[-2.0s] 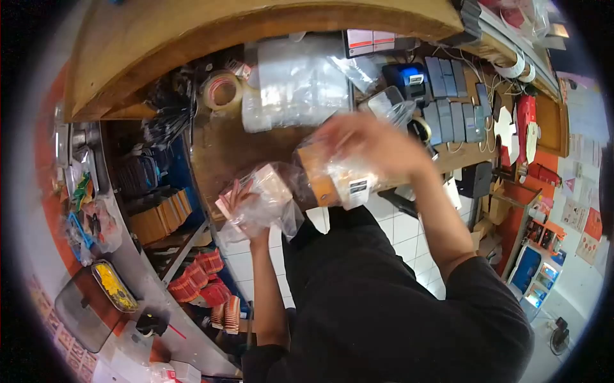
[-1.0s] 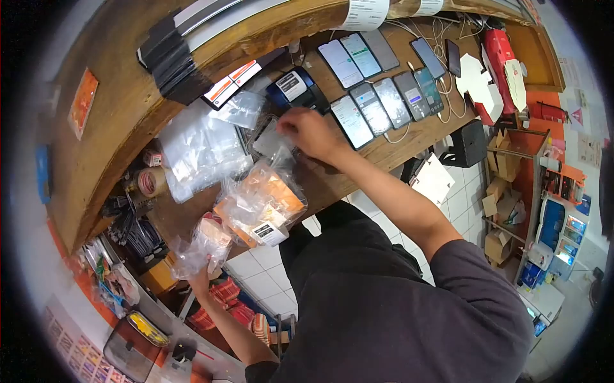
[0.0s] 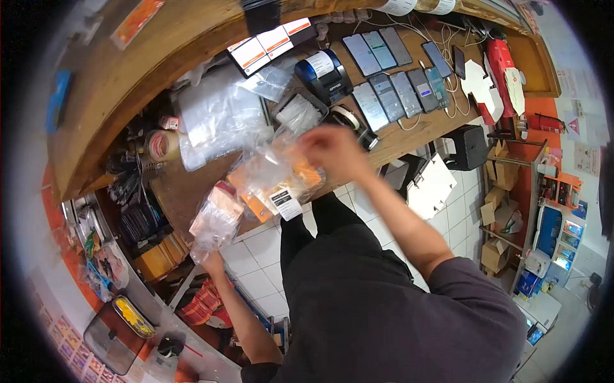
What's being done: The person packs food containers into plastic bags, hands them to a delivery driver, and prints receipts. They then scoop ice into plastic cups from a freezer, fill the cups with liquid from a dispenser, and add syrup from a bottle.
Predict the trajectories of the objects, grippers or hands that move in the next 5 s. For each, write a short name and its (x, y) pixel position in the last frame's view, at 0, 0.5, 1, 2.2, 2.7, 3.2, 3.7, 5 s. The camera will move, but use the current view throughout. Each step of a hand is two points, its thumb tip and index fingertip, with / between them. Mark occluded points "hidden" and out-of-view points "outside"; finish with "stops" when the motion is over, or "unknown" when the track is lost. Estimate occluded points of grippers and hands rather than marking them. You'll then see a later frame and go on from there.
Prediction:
clear plastic bag with red and cream food box: (217, 218) (212, 221) (207, 222) (215, 220) (210, 214) (208, 216) (214, 215) (230, 214)
white order receipt with black header: (443, 6) (443, 6) (443, 6) (443, 6) (443, 6) (443, 6) (443, 6) (392, 163)
left hand: (213, 236)/(203, 233) (215, 235)/(205, 234) (214, 236)/(204, 230) (217, 233)/(214, 227) (212, 227)/(205, 223) (216, 230)/(214, 227) (215, 226)/(210, 223) (385, 162)/(380, 157)
right hand: (305, 149)/(301, 142) (221, 225)/(214, 222) (215, 230)/(210, 225) (228, 230)/(225, 225) (233, 233)/(231, 230) (226, 226)/(222, 219) (247, 232)/(245, 233) (372, 140)/(369, 135)

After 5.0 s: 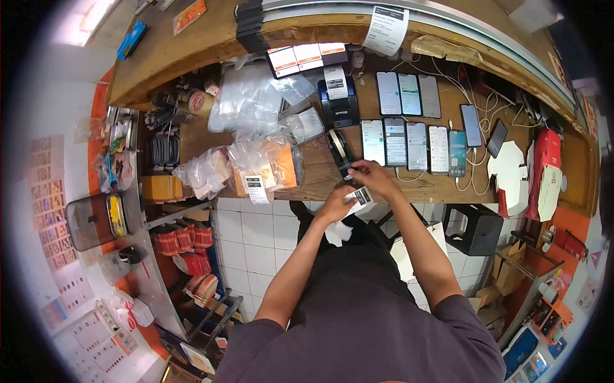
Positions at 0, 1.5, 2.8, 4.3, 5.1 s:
clear plastic bag with orange food boxes: (266, 165) (266, 165) hidden (527, 3) (528, 6)
clear plastic bag with red and cream food box: (208, 171) (190, 174) hidden outside outside
white order receipt with black header: (359, 199) (189, 190) hidden hidden hidden
left hand: (357, 197)/(356, 191) (193, 186)/(191, 186) unknown
right hand: (351, 171)/(354, 166) (209, 177)/(212, 176) unknown

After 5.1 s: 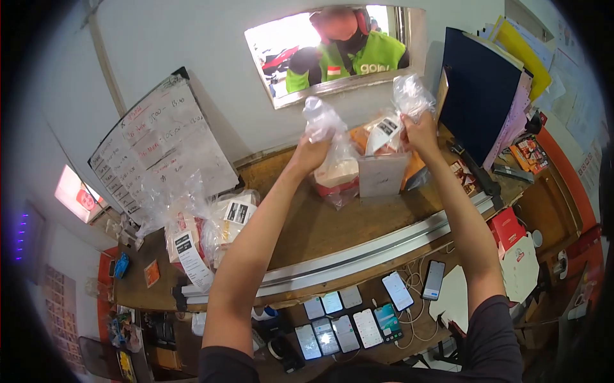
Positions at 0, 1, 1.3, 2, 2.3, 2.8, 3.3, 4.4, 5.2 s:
clear plastic bag with red and cream food box: (336, 168) (307, 197) (307, 197) (307, 197) (307, 197) (307, 197) (307, 197) hidden hidden
long printed receipt: (260, 309) (260, 309) (260, 309) (240, 330) (232, 352) outside outside (273, 345) outside
left hand: (336, 131)/(330, 124) outside outside (219, 372)/(218, 362) (243, 361)/(246, 354) (264, 377)/(267, 374) (257, 365)/(261, 357) (300, 359)/(300, 358) outside
right hand: (403, 113)/(410, 116) (302, 307)/(296, 296) (281, 356)/(280, 349) (249, 346)/(248, 338) (246, 376)/(249, 371) (264, 381)/(267, 375) (278, 375)/(281, 368) (284, 297)/(276, 292) (194, 379)/(193, 374)

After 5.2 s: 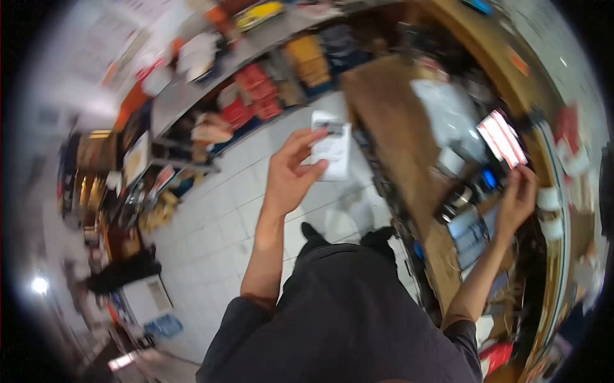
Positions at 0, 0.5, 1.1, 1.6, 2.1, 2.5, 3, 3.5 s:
short printed order slip: (331, 146) (252, 135) (199, 200) (90, 208) (79, 192) (77, 192) (74, 198) (74, 198)
left hand: (327, 163)/(324, 129) (266, 157)/(236, 124) (202, 204)/(192, 199) (85, 207)/(82, 205) (74, 192)/(72, 189) (76, 192)/(72, 190) (78, 190)/(73, 188) (79, 180)/(73, 178)
right hand: (515, 169)/(516, 164) (276, 143)/(259, 126) (264, 102)/(256, 99) (165, 152)/(163, 147) (158, 163)/(160, 155) (149, 165)/(150, 157) (96, 182)/(91, 180) (80, 177)/(74, 174)

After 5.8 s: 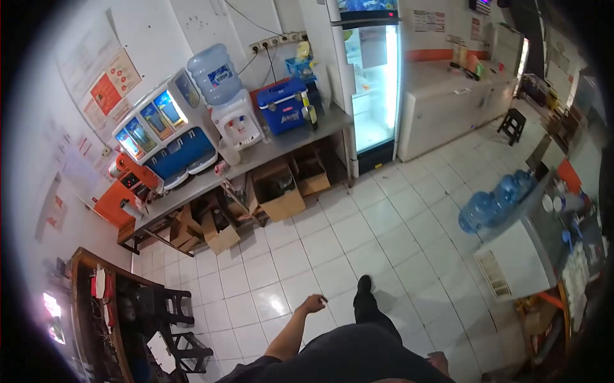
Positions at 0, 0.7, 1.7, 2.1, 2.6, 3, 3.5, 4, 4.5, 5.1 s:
left hand: (322, 304)/(325, 298) (285, 108)/(283, 104) (323, 77)/(315, 70) (326, 83)/(317, 78) (323, 66)/(314, 62) (324, 69)/(314, 67) (326, 70)/(310, 67) (326, 78)/(316, 75) (317, 68)/(317, 68) (313, 69)/(314, 68)
right hand: (428, 350)/(427, 351) (328, 89)/(329, 87) (318, 90)/(325, 79) (318, 88)/(325, 79) (314, 72)/(320, 62) (317, 77)/(321, 71) (318, 81)/(324, 77) (320, 82)/(323, 84) (317, 84)/(322, 77) (314, 81)/(323, 72)

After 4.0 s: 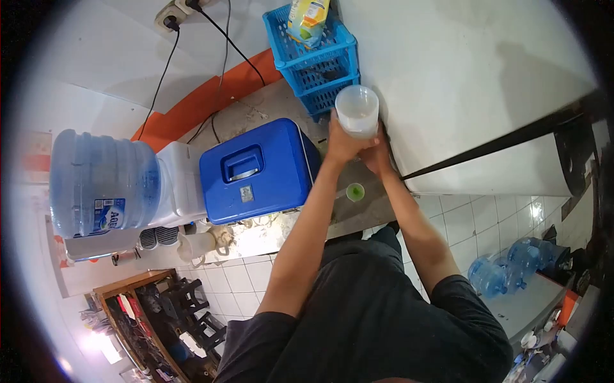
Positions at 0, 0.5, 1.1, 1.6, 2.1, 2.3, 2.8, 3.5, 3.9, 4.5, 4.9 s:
clear plastic cup: hidden (360, 108) (355, 115) (355, 111) (337, 95) (313, 111) (463, 275) (576, 212) (599, 213) hidden hidden
left hand: (377, 139)/(351, 105) (359, 126)/(357, 119) (345, 126)/(348, 123) (347, 131)/(348, 127) (316, 113)/(319, 104) (285, 133)/(284, 122) (435, 295)/(451, 284) (574, 203)/(579, 198) (600, 208)/(601, 208) unknown
right hand: (359, 135)/(366, 117) (349, 145)/(368, 113) (343, 149)/(374, 112) (353, 130)/(371, 106) (355, 129)/(370, 102) (351, 129)/(368, 98) (474, 305)/(478, 240) (574, 234)/(575, 211) (599, 215)/(598, 212) unknown

